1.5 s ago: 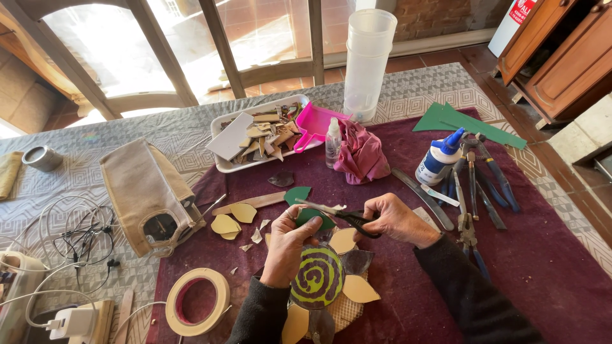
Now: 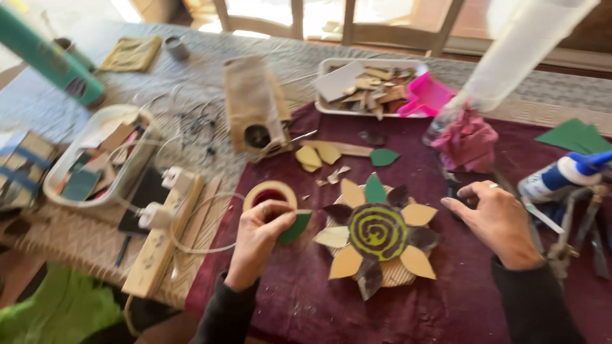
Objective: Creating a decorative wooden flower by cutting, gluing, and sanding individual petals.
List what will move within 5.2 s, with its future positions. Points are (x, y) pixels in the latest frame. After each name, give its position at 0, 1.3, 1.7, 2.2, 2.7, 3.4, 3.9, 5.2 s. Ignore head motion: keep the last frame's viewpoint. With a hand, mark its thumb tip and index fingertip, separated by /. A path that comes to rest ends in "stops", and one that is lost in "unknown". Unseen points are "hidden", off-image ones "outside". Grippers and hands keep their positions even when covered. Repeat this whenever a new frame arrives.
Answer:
green leaf-shaped petal: (295, 226) (268, 288) (268, 288) (268, 288) (268, 288) (273, 284) (434, 209) (475, 218)
roll of masking tape: (271, 201) (262, 205) (264, 210) (262, 207) (256, 183) (247, 195) stops
strip of masking tape: hidden (294, 220) (311, 219) (310, 231) (310, 245) (425, 243) (477, 197) (455, 194)
left hand: (290, 215)/(294, 212) (283, 228)/(288, 201) (287, 219)/(291, 216) (293, 223)/(290, 220) (273, 196)/(286, 171) (273, 288)/(264, 266) (411, 202)/(416, 210) (452, 210)/(455, 211)
right hand: (445, 203)/(463, 195) (312, 223)/(318, 219) (342, 218)/(351, 217) (305, 236)/(307, 219) (314, 250)/(296, 240) (431, 262)/(427, 252) (482, 225)/(471, 211) (460, 219)/(484, 192)

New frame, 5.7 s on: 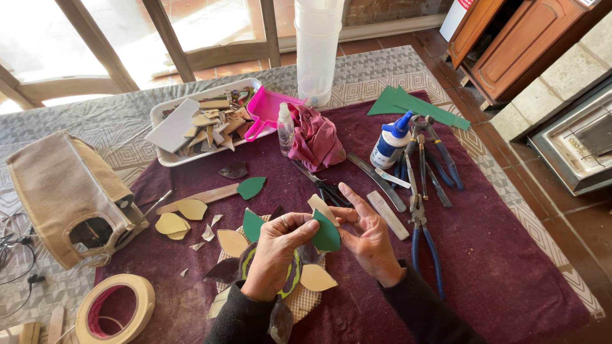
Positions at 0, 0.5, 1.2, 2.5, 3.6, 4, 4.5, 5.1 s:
green leaf-shaped petal: (325, 232) (323, 233) (322, 233) (312, 221) (310, 220) (311, 220) (318, 219) (320, 221)
strip of masking tape: (320, 206) (317, 206) (316, 206) (305, 202) (303, 201) (302, 201) (301, 201) (308, 202)
left hand: (313, 223)/(319, 221) (311, 222)/(317, 220) (312, 225)/(313, 205) (295, 214)/(302, 210) (293, 213)/(297, 206) (294, 213)/(298, 208) (296, 213)/(299, 207) (300, 215)/(301, 208)
right hand: (331, 226)/(342, 184) (330, 233)/(340, 185) (330, 234)/(335, 188) (333, 230)/(349, 222) (328, 232)/(352, 239) (331, 232)/(351, 239) (340, 230)/(354, 239) (336, 225)/(328, 225)

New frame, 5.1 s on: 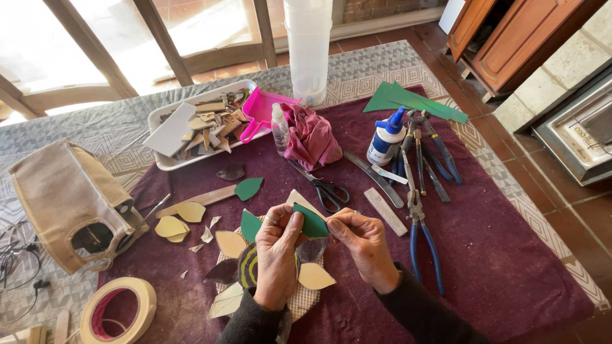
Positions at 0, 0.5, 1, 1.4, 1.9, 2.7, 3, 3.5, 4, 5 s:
green leaf-shaped petal: (311, 222) (310, 223) (320, 227) (317, 224) (325, 227) (325, 226) (324, 225) (323, 227) (321, 227) (314, 223)
strip of masking tape: (303, 202) (302, 203) (315, 207) (347, 190) (318, 206) (310, 207) (310, 206) (309, 205) (308, 205) (302, 201)
left hand: (295, 215)/(296, 209) (294, 215)/(296, 210) (308, 220)/(303, 201) (310, 226)/(288, 195) (312, 226)/(310, 216) (311, 225)/(309, 219) (309, 225)/(307, 217) (308, 225)/(307, 217) (308, 225)/(306, 217) (301, 222)/(298, 212)
right hand: (331, 224)/(324, 225) (331, 227)/(323, 222) (337, 217)/(334, 219) (360, 192)/(359, 194) (338, 211)/(332, 201) (343, 217)/(341, 192) (342, 219)/(340, 193) (341, 221)/(340, 189) (340, 222)/(340, 187) (338, 224)/(327, 206)

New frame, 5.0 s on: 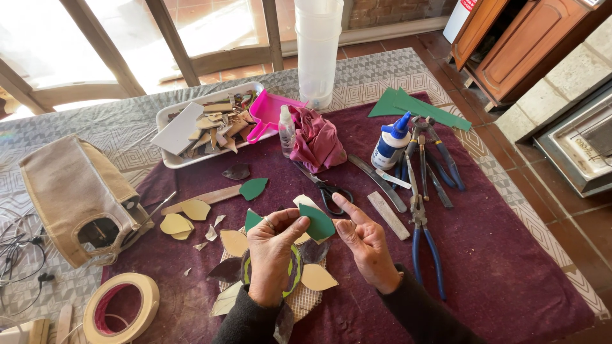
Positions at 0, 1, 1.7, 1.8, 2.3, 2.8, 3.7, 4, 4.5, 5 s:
black-handled scissors: (323, 187) (323, 187) (323, 187) (323, 187) (335, 197) (333, 211) (324, 224) (325, 222) (327, 226) (353, 196)
green leaf-shaped petal: (318, 223) (316, 227) (312, 230) (301, 223) (302, 217) (290, 211) (301, 220) (300, 219) (296, 224) (296, 229)
strip of masking tape: (306, 201) (301, 205) (300, 203) (282, 200) (297, 194) (279, 189) (298, 197) (298, 199) (304, 206) (320, 189)
left hand: (305, 221)/(301, 211) (308, 219)/(316, 210) (302, 212)/(311, 213) (289, 206)/(296, 208) (298, 215)/(296, 199) (282, 211)/(281, 200) (295, 216)/(294, 205) (294, 216)/(292, 202) (295, 218)/(297, 202) (299, 217)/(302, 209)
right hand: (342, 224)/(331, 206) (329, 233)/(335, 206) (323, 237)/(335, 200) (336, 222)/(341, 192) (347, 210)/(355, 203) (329, 240)/(338, 224) (328, 257)/(346, 243) (332, 247)/(347, 243) (326, 259)/(339, 235) (342, 219)/(349, 218)

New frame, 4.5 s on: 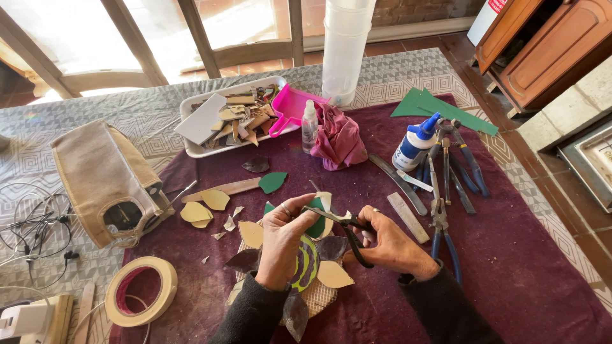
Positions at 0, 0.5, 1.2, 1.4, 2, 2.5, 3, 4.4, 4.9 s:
black-handled scissors: (344, 223) (372, 194) (392, 204) (387, 210) (376, 195) (374, 197) (365, 216) (354, 222) (369, 197)
green leaf-shaped petal: (316, 218) (315, 223) (336, 231) (332, 227) (321, 214) (322, 212) (326, 225) (324, 235) (330, 223)
strip of masking tape: (325, 201) (341, 184) (356, 233) (363, 237) (374, 225) (371, 221) (365, 196) stops
left hand: (315, 212)/(317, 197) (318, 211)/(321, 203) (351, 234)/(352, 226) (324, 221)/(325, 215) (317, 208)/(318, 202) (327, 220)/(318, 196) (328, 214)/(333, 207) (336, 225)/(340, 219) (320, 210)/(318, 199)
right hand: (343, 255)/(357, 232) (361, 217)/(367, 216) (363, 226)/(370, 201) (365, 229)/(368, 205) (385, 209)/(393, 193) (383, 208)/(391, 195) (358, 244)/(376, 219) (356, 249)/(379, 234) (361, 219)/(385, 213)

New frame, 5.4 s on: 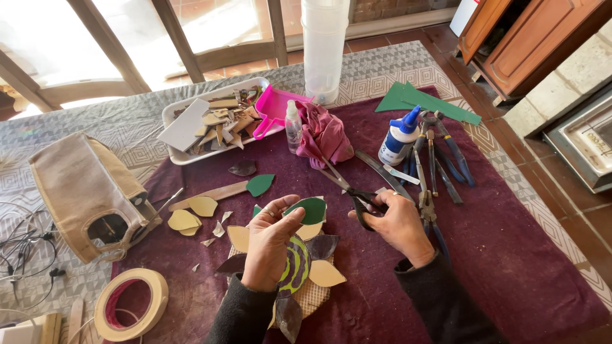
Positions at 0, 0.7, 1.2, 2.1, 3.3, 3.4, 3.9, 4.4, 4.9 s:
black-handled scissors: (354, 193) (336, 219) (334, 218) (356, 199) (354, 206) stops
green leaf-shaped petal: (306, 210) (296, 214) (300, 216) (303, 209) (319, 286) (317, 309) (304, 309) stops
left hand: (299, 209)/(296, 195) (305, 213)/(289, 195) (309, 214)/(292, 197) (313, 212)/(310, 208) outside/(301, 343) outside outside/(303, 329) outside/(265, 341) outside/(244, 341)
right hand: (353, 215)/(374, 210) (340, 254)/(346, 229) (339, 249)/(352, 229) (367, 217)/(377, 199) (332, 280)/(326, 264) (325, 302)/(319, 287) (314, 304)/(321, 301) (320, 333)/(304, 316) (321, 335)/(304, 317)

